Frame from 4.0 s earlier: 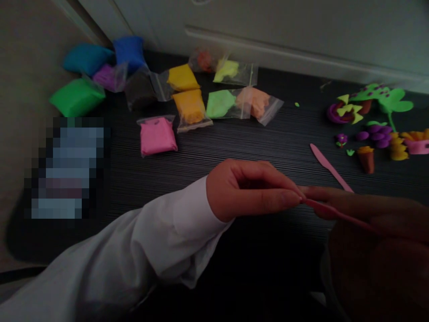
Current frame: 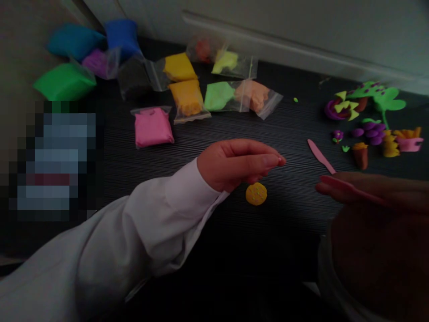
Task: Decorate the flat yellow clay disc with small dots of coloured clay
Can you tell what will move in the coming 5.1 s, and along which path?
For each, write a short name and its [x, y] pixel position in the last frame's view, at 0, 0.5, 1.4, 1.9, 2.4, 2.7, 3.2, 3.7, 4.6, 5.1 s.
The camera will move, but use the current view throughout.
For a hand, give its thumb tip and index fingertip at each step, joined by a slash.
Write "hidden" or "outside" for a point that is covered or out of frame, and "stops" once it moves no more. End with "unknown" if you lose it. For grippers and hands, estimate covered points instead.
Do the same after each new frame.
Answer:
thin pink sculpting tool: hidden [420, 187] [294, 182] [284, 175] stops
tiny pink clay bit: hidden [252, 160] [252, 160] [252, 160] [252, 160] [252, 160] [279, 138] [273, 141] [282, 127] [279, 135]
tiny pink clay bit: [280, 160] [251, 196] [245, 171] [291, 134] [264, 133] [262, 130] [264, 137] [269, 140] hidden hidden
left hand: [283, 158]/[284, 163] [243, 201]/[251, 197] [241, 181]/[245, 174] [288, 144]/[286, 138] [265, 137]/[260, 135] [264, 135]/[260, 135] [266, 140]/[262, 139] [276, 150]/[269, 149] [271, 137]/[259, 137] [274, 143]/[272, 141]

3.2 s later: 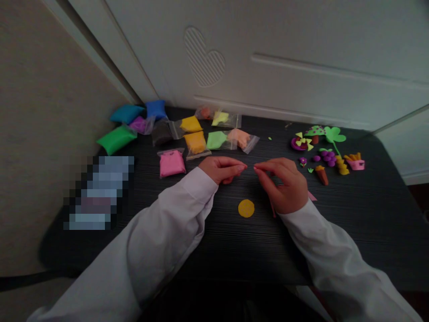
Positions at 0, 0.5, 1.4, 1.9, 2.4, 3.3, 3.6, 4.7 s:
bag of pink clay: [172, 163] [172, 163] [172, 163] [172, 163] [172, 163] [171, 159] [163, 140] [246, 168]
left hand: [247, 169]/[246, 168] [252, 175]/[250, 174] [248, 167]/[243, 167] [251, 170]/[251, 169] [252, 176]/[256, 172] [180, 156]/[162, 157] [179, 149]/[169, 137] [252, 188]/[245, 149]
right hand: [258, 175]/[254, 169] [256, 180]/[250, 171] [260, 182]/[255, 161] [260, 182]/[254, 166] [261, 180]/[254, 169] [267, 174]/[269, 172] [267, 172]/[268, 170] [256, 176]/[254, 180]

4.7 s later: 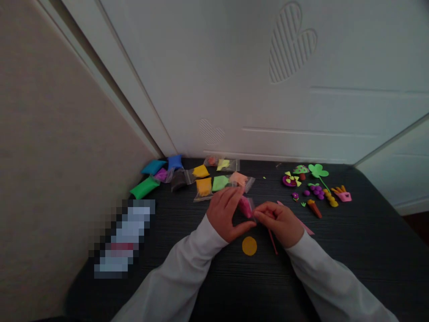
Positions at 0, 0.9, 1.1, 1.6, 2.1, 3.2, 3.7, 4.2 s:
left hand: [252, 225]/[244, 193] [248, 213]/[247, 219] [248, 214]/[245, 220] [248, 215]/[246, 220] [244, 215]/[243, 222] [244, 218]/[243, 228] [254, 228]/[248, 197] [250, 220]/[248, 200]
right hand: [254, 214]/[254, 217] [251, 220]/[252, 221] [248, 222]/[249, 223] [248, 222]/[249, 224] [250, 217]/[251, 220] [255, 211]/[257, 214] [256, 209]/[257, 213] [265, 202]/[261, 199]

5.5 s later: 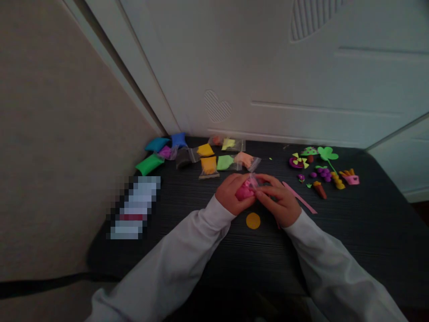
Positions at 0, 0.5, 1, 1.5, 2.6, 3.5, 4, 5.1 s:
left hand: [255, 196]/[252, 176] [256, 203]/[253, 185] [252, 204]/[252, 186] [254, 204]/[252, 184] [259, 205]/[250, 188] [253, 194]/[255, 189] [249, 189]/[250, 187] [248, 188]/[245, 181]
right hand: [258, 196]/[251, 192] [257, 203]/[251, 184] [254, 207]/[251, 188] [266, 199]/[256, 186] [258, 196]/[256, 188] [260, 196]/[258, 195] [261, 191]/[256, 189] [269, 181]/[266, 180]

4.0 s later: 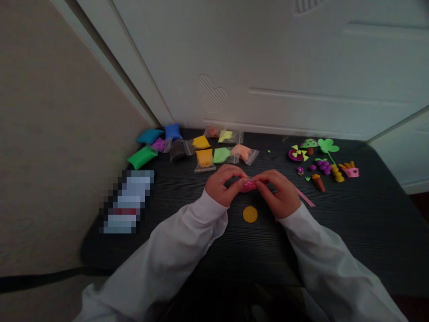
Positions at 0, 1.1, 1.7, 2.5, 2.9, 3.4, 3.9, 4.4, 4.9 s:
bag of pink clay: [247, 185] [243, 177] [183, 158] [184, 163] stops
bag of purple clay: [160, 145] [160, 145] [160, 145] [160, 145] [160, 145] [160, 145] [160, 145] [189, 155] [226, 167]
left hand: [246, 182]/[247, 180] [245, 182]/[241, 174] [183, 153]/[180, 157] [173, 148]/[164, 141] [173, 148]/[166, 144] [175, 147]/[168, 141] [178, 149]/[168, 143] [165, 147]/[165, 142] [215, 153]/[214, 154]
right hand: [258, 185]/[253, 182] [267, 173]/[263, 173] [267, 174]/[264, 171] [267, 174]/[265, 171] [266, 175]/[263, 172] [265, 176]/[262, 173] [265, 176]/[262, 174] [265, 177]/[261, 174] [262, 180]/[258, 172]

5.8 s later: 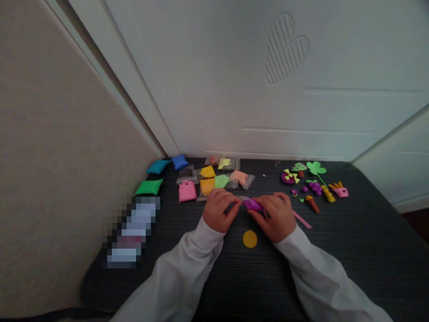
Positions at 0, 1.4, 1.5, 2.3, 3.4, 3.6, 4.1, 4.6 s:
bag of purple clay: [251, 205] [250, 202] [250, 203] [248, 209] [250, 204] [243, 202] [241, 207] [243, 210]
left hand: [238, 205]/[239, 203] [237, 204]/[243, 196] [235, 201]/[242, 197] [240, 210]/[242, 205] [239, 212]/[235, 186] [249, 220]/[252, 199] [242, 214]/[242, 199] [250, 220]/[244, 203]

